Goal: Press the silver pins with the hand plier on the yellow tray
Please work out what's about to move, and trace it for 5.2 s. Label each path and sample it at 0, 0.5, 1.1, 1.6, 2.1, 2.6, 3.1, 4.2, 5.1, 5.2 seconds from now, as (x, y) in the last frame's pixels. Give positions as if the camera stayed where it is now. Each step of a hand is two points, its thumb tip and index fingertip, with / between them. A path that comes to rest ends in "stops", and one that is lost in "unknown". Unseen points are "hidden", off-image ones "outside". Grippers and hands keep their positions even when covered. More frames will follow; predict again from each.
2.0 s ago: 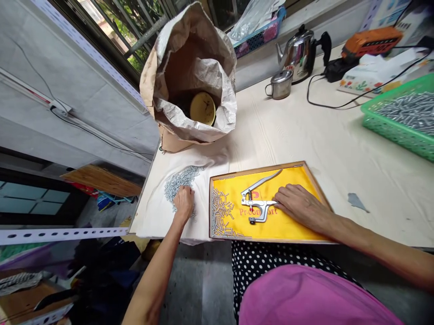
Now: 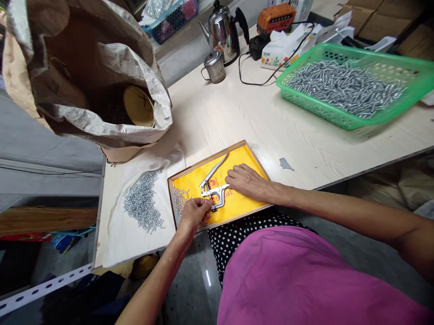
silver hand plier: (216, 190) (217, 192) (219, 194) (222, 195) (223, 194) (228, 188) (225, 185) (223, 194) stops
silver pin: (210, 202) (213, 203) (216, 206) (218, 207) (217, 208) hidden hidden hidden hidden hidden
left hand: (217, 200)/(212, 207) (220, 203)/(213, 211) (221, 207)/(216, 216) (219, 209)/(220, 215) (219, 208)/(216, 213) (235, 191)/(230, 177) (237, 194)/(237, 191) (202, 205)/(202, 211) (151, 196)/(157, 196) (151, 196)/(155, 196)
right hand: (229, 185)/(230, 185) (225, 185)/(216, 167) (221, 165)/(223, 168) (227, 175)/(227, 169) (236, 193)/(231, 174) (238, 189)/(235, 180) (237, 182)/(238, 174) (238, 194)/(242, 193) stops

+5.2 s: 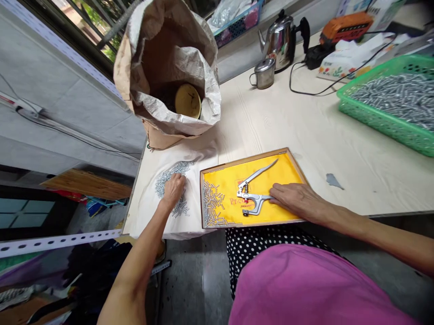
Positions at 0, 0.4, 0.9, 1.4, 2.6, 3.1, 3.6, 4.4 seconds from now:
silver hand plier: (254, 196) (254, 195) (253, 194) (253, 194) (262, 189) (253, 195) (252, 199) (252, 198)
silver pin: hidden (236, 199) (245, 204) (247, 205) hidden (249, 205) hidden hidden
left hand: (182, 182)/(185, 183) (237, 196)/(233, 201) (250, 203)/(243, 212) (255, 204)/(243, 212) (270, 193)/(265, 187) (250, 203)/(242, 212) (223, 204)/(226, 207) (182, 177)/(183, 179)
right hand: (270, 199)/(275, 200) (270, 197)/(273, 199) (270, 197)/(272, 198) (272, 201)/(264, 170) (270, 192)/(273, 188) (280, 199)/(276, 196) (280, 200)/(277, 203) (275, 199)/(276, 201)

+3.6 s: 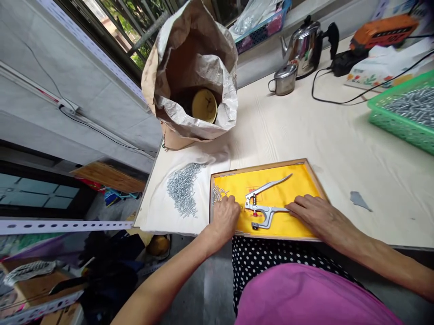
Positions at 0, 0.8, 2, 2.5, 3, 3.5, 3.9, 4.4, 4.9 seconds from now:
silver hand plier: (262, 208) (263, 207) (263, 205) (263, 205) (263, 207) (264, 208) (264, 207) (275, 203) (268, 196)
left hand: (232, 209)/(235, 212) (193, 177)/(194, 180) (265, 214)/(255, 218) (265, 215)/(256, 218) (265, 221)/(255, 226) (263, 222)/(253, 228) (262, 217)/(258, 216) (281, 209)/(282, 201) (282, 212)/(284, 210)
right hand: (294, 213)/(290, 215) (289, 210)/(289, 212) (290, 208)/(291, 210) (292, 208)/(292, 211) (292, 209)/(290, 212) (285, 217)/(277, 186) (283, 212)/(285, 196) (282, 207)/(284, 202) (283, 193)/(284, 187)

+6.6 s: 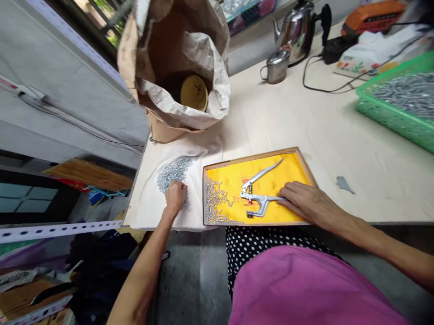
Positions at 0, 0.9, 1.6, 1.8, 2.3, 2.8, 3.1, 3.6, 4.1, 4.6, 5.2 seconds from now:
silver hand plier: (258, 197) (258, 195) (260, 195) (260, 195) (259, 194) (268, 190) (268, 193) (260, 197) stops
left hand: (183, 187)/(184, 189) (258, 203)/(249, 208) (258, 206)/(250, 211) (256, 206)/(250, 211) (252, 205)/(249, 211) (274, 199)/(273, 180) (273, 197)/(270, 192) (255, 206)/(245, 214) (214, 196)/(212, 201) (183, 181)/(183, 184) (252, 201)/(245, 202)
right hand: (278, 202)/(282, 202) (279, 198)/(282, 198) (278, 205)/(277, 193) (276, 202)/(268, 170) (279, 200)/(268, 175) (279, 200)/(278, 180) (279, 194)/(279, 195) (282, 202)/(283, 198) (281, 202)/(280, 202) (279, 200)/(280, 201) (282, 195)/(284, 200)

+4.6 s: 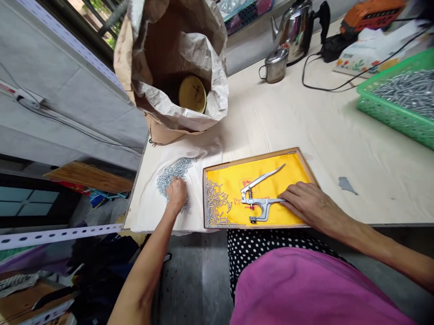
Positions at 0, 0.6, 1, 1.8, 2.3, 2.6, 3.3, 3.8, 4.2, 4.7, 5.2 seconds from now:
silver hand plier: (259, 200) (260, 198) (258, 198) (259, 198) (259, 199) (260, 199) (261, 200) (261, 199) (270, 196) (273, 190) (259, 192)
silver pin: hidden (247, 202) (253, 207) (255, 210) (255, 212) (256, 212) (256, 212) (254, 212) hidden hidden hidden
left hand: (183, 183)/(183, 186) (252, 204)/(245, 204) (262, 207)/(252, 211) (264, 210)/(253, 219) (266, 214)/(254, 220) (267, 214)/(254, 219) (267, 214)/(255, 221) (260, 211)/(250, 220) (278, 208)/(275, 186) (278, 192)/(273, 187) (289, 204)/(291, 203)
right hand: (281, 202)/(281, 202) (283, 197)/(285, 202) (283, 196)/(283, 200) (282, 196)/(282, 199) (282, 196)/(284, 200) (275, 184)/(274, 185) (276, 201)/(264, 177) (280, 205)/(276, 179) (285, 207)/(286, 189) (283, 190)/(283, 189) (277, 163)/(276, 166)

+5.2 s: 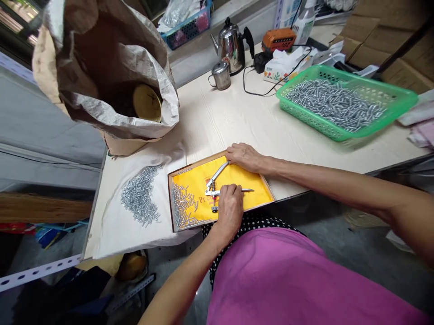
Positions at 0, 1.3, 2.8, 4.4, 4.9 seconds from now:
silver pin: hidden hidden hidden (188, 190) (204, 202)
left hand: (242, 193)/(245, 192) (149, 193)/(151, 194) (180, 179)/(184, 177) (190, 189)/(187, 193) (207, 204)/(203, 204)
right hand: (231, 160)/(232, 163) (237, 193)/(240, 195) stops

